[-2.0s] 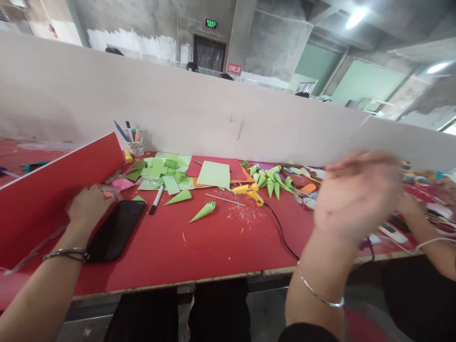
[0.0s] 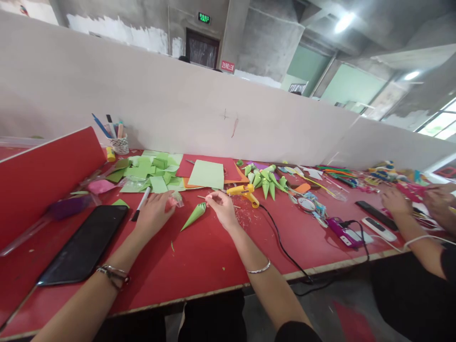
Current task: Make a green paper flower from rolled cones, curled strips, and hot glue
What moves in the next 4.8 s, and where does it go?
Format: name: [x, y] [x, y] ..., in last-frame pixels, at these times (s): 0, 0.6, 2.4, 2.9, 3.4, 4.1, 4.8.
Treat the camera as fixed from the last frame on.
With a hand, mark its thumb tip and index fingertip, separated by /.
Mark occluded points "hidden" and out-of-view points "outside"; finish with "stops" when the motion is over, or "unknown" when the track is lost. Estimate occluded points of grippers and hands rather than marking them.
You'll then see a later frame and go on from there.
small plastic bag of light pink clay: [172, 200] [161, 208] stops
left hand: [173, 206]/[175, 193] [198, 217]/[200, 204] [158, 209]/[187, 190] unknown
right hand: [208, 198]/[208, 199] [210, 196]/[205, 196] [149, 270]/[161, 212] [132, 297]/[145, 227] [155, 286]/[162, 224] [192, 237]/[178, 227] [213, 200]/[208, 200]

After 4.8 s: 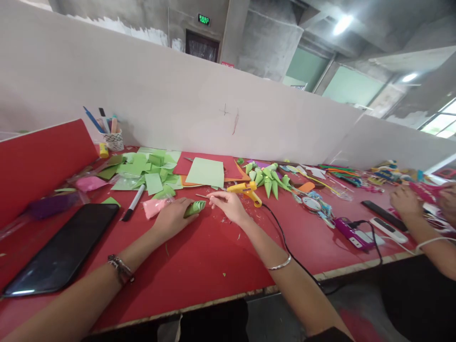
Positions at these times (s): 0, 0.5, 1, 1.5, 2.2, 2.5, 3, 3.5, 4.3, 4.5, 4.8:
left hand: [198, 213]/[195, 209] [199, 214]/[201, 205] [199, 215]/[200, 206] [200, 215]/[200, 205] [200, 215]/[200, 204] [201, 213]/[200, 203] [202, 211]/[201, 206] [199, 208]/[196, 220] [200, 207]/[198, 217] [198, 205]/[194, 220] [195, 200]/[193, 217]
right hand: [211, 198]/[206, 198] [215, 198]/[211, 195] [212, 204]/[209, 197] [214, 201]/[211, 197] [212, 202]/[208, 198] [215, 199]/[211, 189] [212, 203]/[209, 199] [212, 203]/[209, 199] [212, 203]/[209, 200] [213, 204]/[210, 197] [212, 205]/[209, 195]

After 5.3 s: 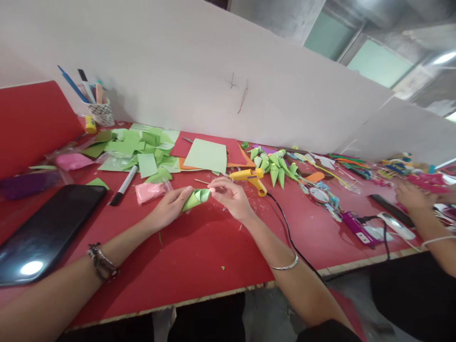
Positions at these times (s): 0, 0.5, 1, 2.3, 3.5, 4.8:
small plastic bag of light pink clay: [150, 192] [150, 192] [150, 192] [189, 196] [198, 201] [196, 198]
layered green paper cone flower: [197, 198] [198, 199] [198, 191] [179, 216] stops
left hand: [194, 187]/[191, 208] [194, 189]/[197, 200] [197, 195]/[198, 185] [190, 199]/[190, 188] [201, 206]/[203, 193] [197, 204]/[196, 189]
right hand: [213, 193]/[209, 187] [213, 193]/[209, 191] [210, 196]/[208, 178] [209, 197]/[198, 192] [205, 197]/[202, 197] [208, 195]/[209, 195]

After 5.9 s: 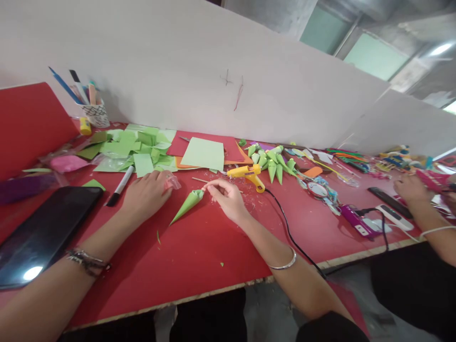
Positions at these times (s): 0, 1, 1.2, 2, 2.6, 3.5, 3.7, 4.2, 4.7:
small plastic bag of light pink clay: [170, 182] [162, 188] stops
layered green paper cone flower: [190, 203] [192, 190] [192, 189] [193, 193] [193, 191] [193, 191] [193, 191] [194, 192] [194, 194]
small pink clay ball: [204, 189] [204, 178] stops
left hand: [171, 185]/[171, 176] [196, 195]/[195, 182] [196, 193]/[195, 182] [202, 199]/[202, 187] [199, 197]/[202, 187] [200, 198]/[203, 186] [199, 197]/[202, 188] [202, 199]/[206, 184] [204, 203]/[207, 185]
right hand: [209, 187]/[205, 189] [215, 183]/[213, 184] [213, 185]/[211, 185] [206, 194]/[204, 191] [206, 193]/[204, 189] [207, 192]/[202, 188] [208, 191]/[204, 189] [205, 194]/[203, 194] [206, 194]/[202, 190]

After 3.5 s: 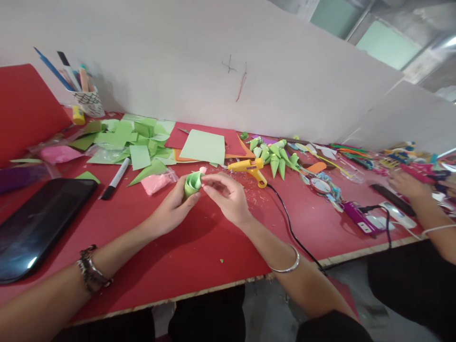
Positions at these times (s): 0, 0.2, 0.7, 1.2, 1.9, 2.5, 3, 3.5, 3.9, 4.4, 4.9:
small plastic bag of light pink clay: [157, 182] [157, 182] [157, 182] [157, 182] [157, 182] [157, 182] [165, 180] [179, 187] [189, 192] [191, 199] [193, 199]
layered green paper cone flower: [192, 185] [192, 185] [193, 187] [193, 189] [191, 190] [191, 192] [208, 188] [197, 194] [211, 206] [214, 195] [212, 202]
left hand: [199, 193]/[202, 180] [198, 191]/[202, 182] [201, 193]/[205, 178] [203, 198]/[206, 179] [204, 200]/[205, 178] [203, 203]/[203, 178] [171, 180]/[164, 170] [183, 190]/[176, 180] [190, 199]/[186, 187] [192, 202]/[193, 192] [196, 204]/[198, 188]
right hand: [206, 187]/[201, 182] [208, 185]/[203, 183] [205, 189]/[202, 188] [205, 189]/[201, 184] [203, 190]/[199, 189] [195, 201]/[192, 188] [206, 183]/[208, 176] [200, 194]/[205, 182] [199, 196]/[191, 191] [193, 201]/[191, 200] [196, 198]/[194, 200]

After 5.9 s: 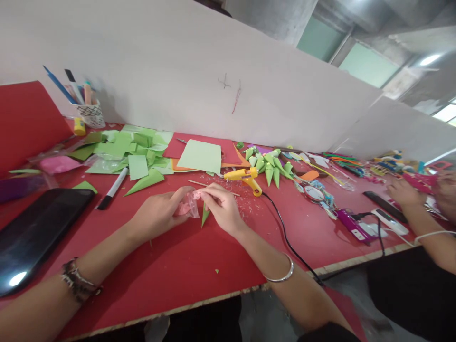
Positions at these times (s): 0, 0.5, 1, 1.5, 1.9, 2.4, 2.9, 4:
small plastic bag of light pink clay: [187, 205] [180, 198] [178, 197] [171, 193] [160, 198] stops
layered green paper cone flower: [206, 211] [206, 212] [206, 209] [207, 209] [207, 206] [208, 198] [185, 189] [190, 198]
left hand: [186, 211]/[189, 194] [182, 203]/[181, 185] [181, 202]/[178, 183] [173, 197]/[170, 182] [205, 217]/[204, 201] [212, 201]/[209, 192] [189, 193]/[193, 195] [197, 204]/[192, 185]
right hand: [202, 193]/[194, 195] [200, 196]/[204, 197] [204, 192]/[198, 186] [204, 193]/[200, 186] [215, 182]/[210, 189] [212, 185]/[210, 179] [210, 189]/[208, 186] [203, 197]/[203, 195]

